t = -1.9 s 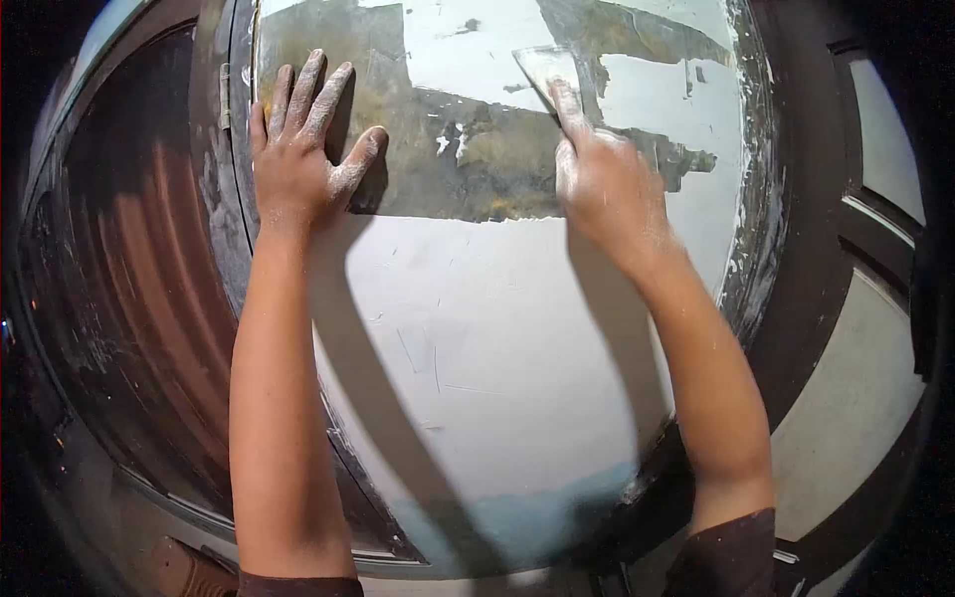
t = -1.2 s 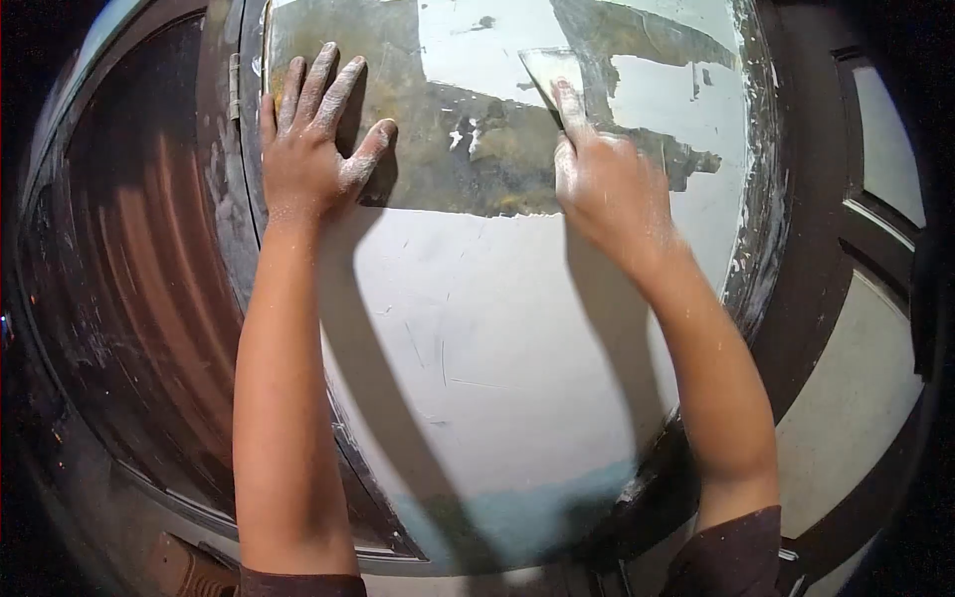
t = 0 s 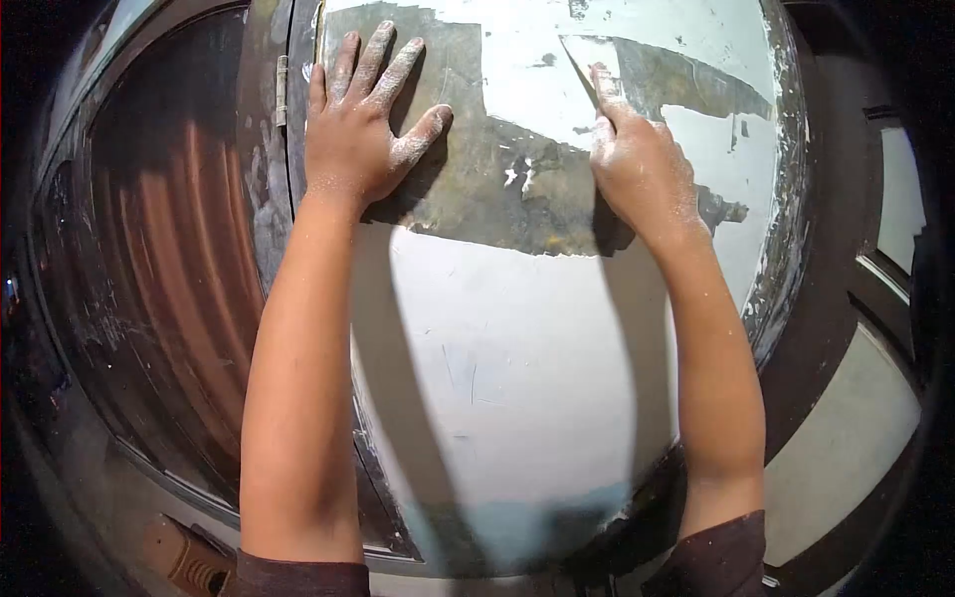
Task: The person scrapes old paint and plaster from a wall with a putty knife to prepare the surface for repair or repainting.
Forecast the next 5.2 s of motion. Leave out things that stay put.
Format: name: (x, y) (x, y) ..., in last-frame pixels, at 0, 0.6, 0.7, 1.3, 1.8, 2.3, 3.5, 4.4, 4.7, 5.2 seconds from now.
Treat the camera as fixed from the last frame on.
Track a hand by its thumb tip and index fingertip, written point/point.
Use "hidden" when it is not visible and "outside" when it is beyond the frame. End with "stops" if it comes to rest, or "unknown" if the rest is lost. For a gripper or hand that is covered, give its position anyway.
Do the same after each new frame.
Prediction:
metal putty knife: (598, 73) (598, 128) (598, 132) (599, 73) (587, 81) (551, 116) (535, 128) (525, 154) (540, 125) (545, 146)
left hand: (439, 110)/(419, 42) (437, 112)/(419, 44) (438, 109)/(421, 43) (430, 113)/(406, 52) (431, 110)/(424, 53) (429, 109)/(421, 52) (434, 111)/(417, 55) (427, 108)/(415, 58) (419, 111)/(396, 57) (427, 109)/(408, 56)
right hand: (608, 132)/(601, 85) (600, 191)/(598, 137) (599, 196)/(599, 142) (608, 141)/(606, 96) (588, 133)/(587, 93) (557, 181)/(555, 124) (534, 183)/(534, 138) (518, 218)/(527, 164) (535, 179)/(541, 136) (539, 206)/(548, 149)

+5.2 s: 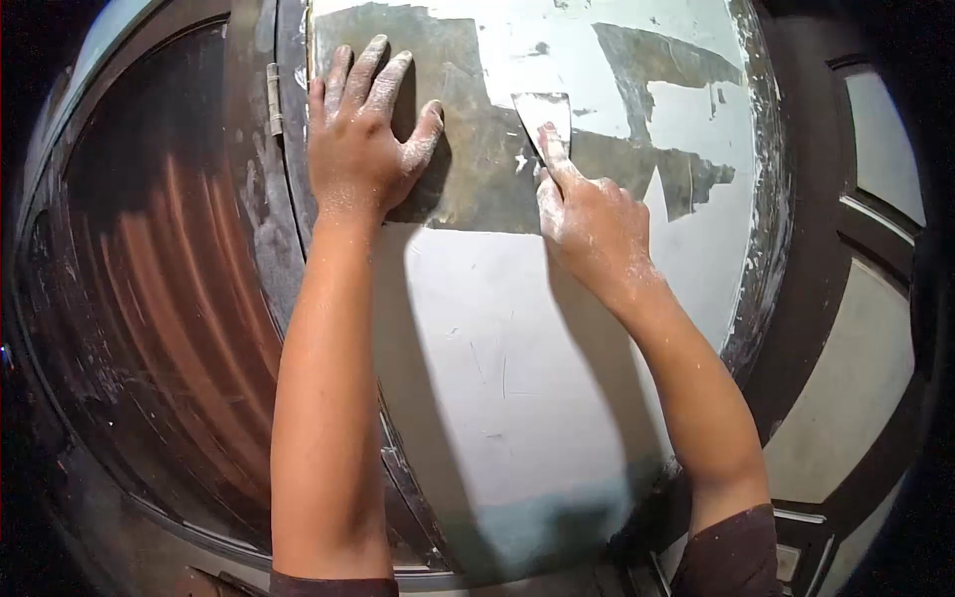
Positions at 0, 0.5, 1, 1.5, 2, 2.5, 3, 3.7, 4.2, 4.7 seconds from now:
metal putty knife: (548, 130) (561, 140) (572, 103) (594, 91) (599, 88) (603, 89) (608, 111) (599, 89) (591, 66) (599, 117)
left hand: (429, 104)/(406, 53) (428, 105)/(405, 55) (426, 106)/(406, 56) (435, 111)/(400, 61) (436, 112)/(400, 59) (450, 95)/(414, 36) (447, 96)/(416, 37) (447, 96)/(412, 42) (442, 102)/(410, 46) (437, 101)/(407, 48)
right hand: (550, 188)/(549, 134) (564, 200)/(563, 150) (569, 157)/(570, 108) (602, 143)/(591, 100) (611, 141)/(601, 102) (613, 143)/(605, 98) (614, 164)/(606, 113) (603, 136)/(602, 124) (595, 111)/(589, 91) (604, 164)/(597, 125)

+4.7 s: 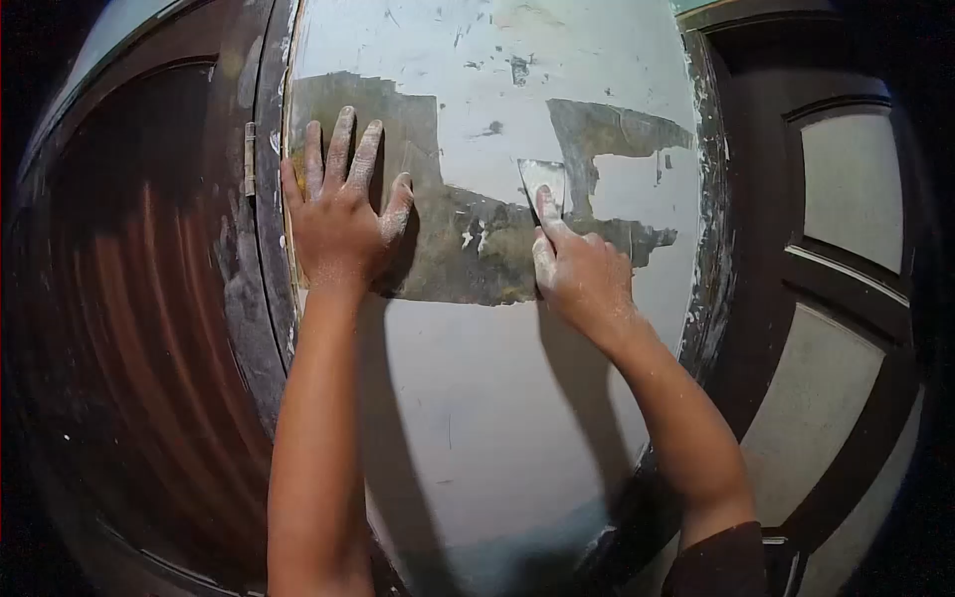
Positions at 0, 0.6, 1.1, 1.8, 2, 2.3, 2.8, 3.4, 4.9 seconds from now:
metal putty knife: (545, 193) (540, 130) (533, 170) (534, 146) (489, 154) (453, 175) (443, 195) (464, 214) (470, 138)
left hand: (396, 177)/(374, 123) (393, 181)/(372, 128) (390, 183)/(369, 131) (431, 153)/(410, 140) (504, 155)/(506, 178) (465, 189)/(439, 155) (441, 258)/(446, 199) (459, 280)/(471, 210) (473, 200)/(463, 190)
right hand: (545, 239)/(542, 200) (539, 178)/(536, 143) (533, 204)/(532, 158) (529, 202)/(531, 151) (499, 222)/(481, 175) (544, 218)/(529, 177) (584, 196)/(583, 148) unknown

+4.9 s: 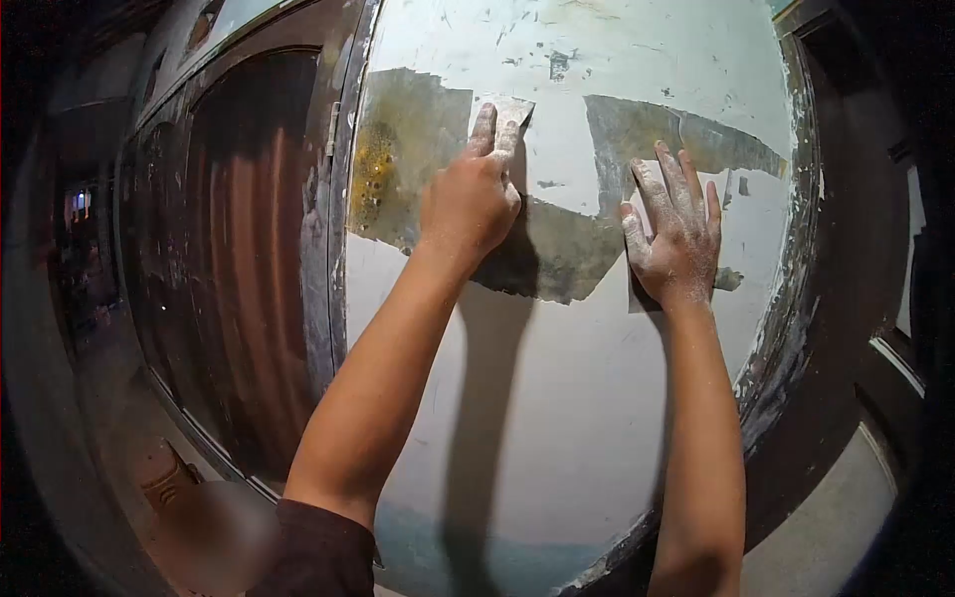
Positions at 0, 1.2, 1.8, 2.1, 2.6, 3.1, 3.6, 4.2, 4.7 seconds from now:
metal putty knife: (500, 130) (500, 138) (527, 119) (536, 170) (547, 179) (554, 165) (560, 158) (564, 181) (547, 192)
left hand: (491, 186)/(495, 178) (492, 188)/(512, 145) (518, 178)/(530, 161) (525, 234)/(541, 194) (544, 243)/(560, 180) (553, 225)/(566, 176) (555, 215)/(564, 182) (556, 239)/(570, 184) (531, 258)/(556, 196)

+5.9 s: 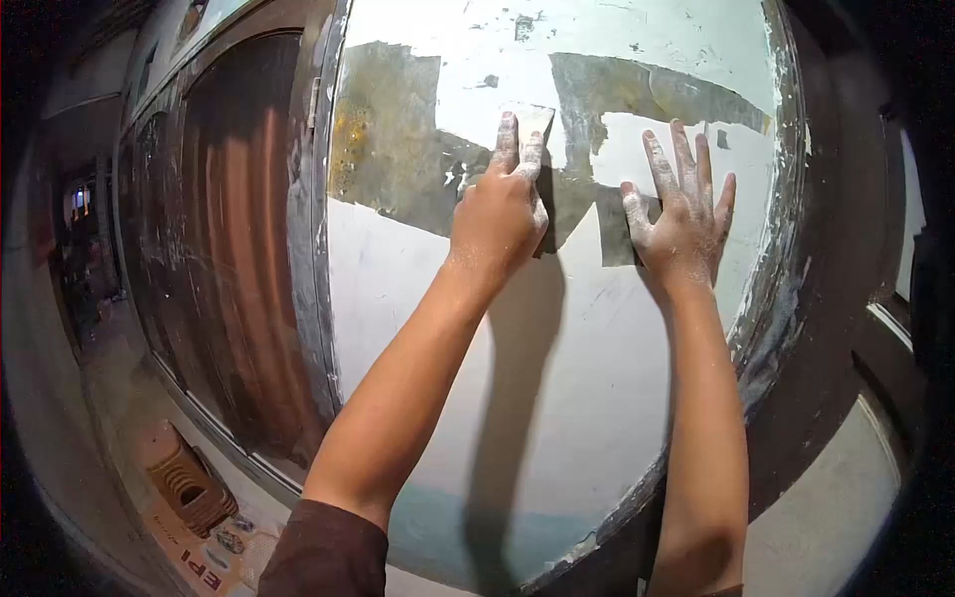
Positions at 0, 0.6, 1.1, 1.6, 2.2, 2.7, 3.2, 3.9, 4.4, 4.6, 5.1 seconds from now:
metal putty knife: (524, 137) (530, 186) (514, 179) (474, 138) (457, 161) (458, 157) (459, 142) (456, 121) (463, 102) (467, 73) (474, 66)
left hand: (518, 196)/(534, 138) (518, 258)/(537, 183) (496, 235)/(523, 176) (462, 194)/(481, 133) (440, 218)/(464, 161) (440, 213)/(463, 152) (448, 190)/(466, 147) (441, 170)/(462, 125) (458, 147)/(468, 116) (465, 120)/(465, 115) (473, 110)/(474, 100)

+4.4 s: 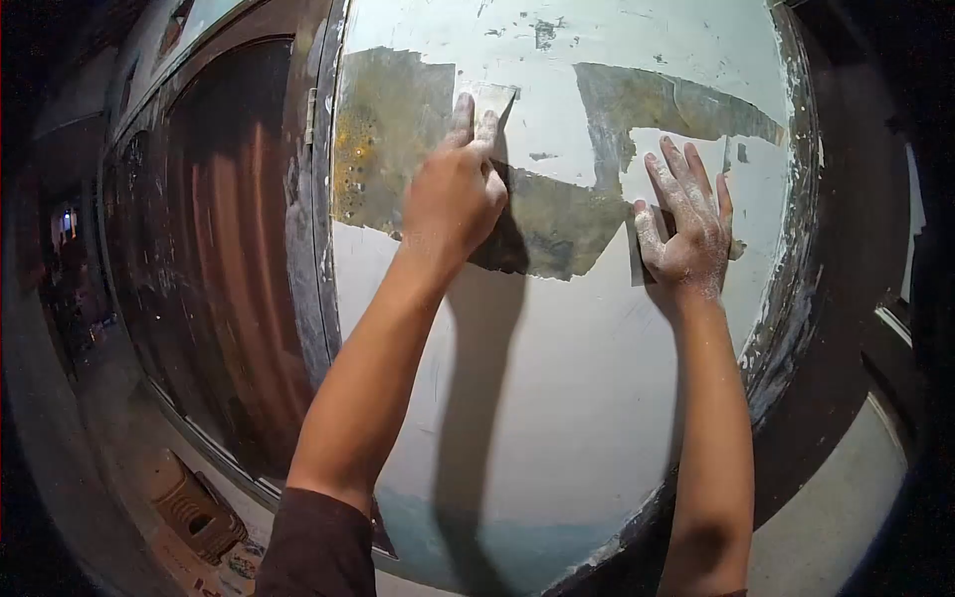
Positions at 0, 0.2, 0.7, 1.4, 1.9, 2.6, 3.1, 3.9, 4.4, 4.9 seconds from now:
metal putty knife: (483, 115) (486, 82) (493, 75) (508, 99) (516, 98) (533, 88) (542, 75) (544, 156) (550, 182) (551, 207)
left hand: (480, 165)/(488, 130) (485, 135)/(483, 128) (494, 124)/(492, 112) (507, 150)/(506, 139) (512, 147)/(514, 133) (524, 149)/(525, 142) (531, 129)/(535, 103) (535, 220)/(548, 159) (534, 248)/(552, 177) (541, 276)/(556, 202)

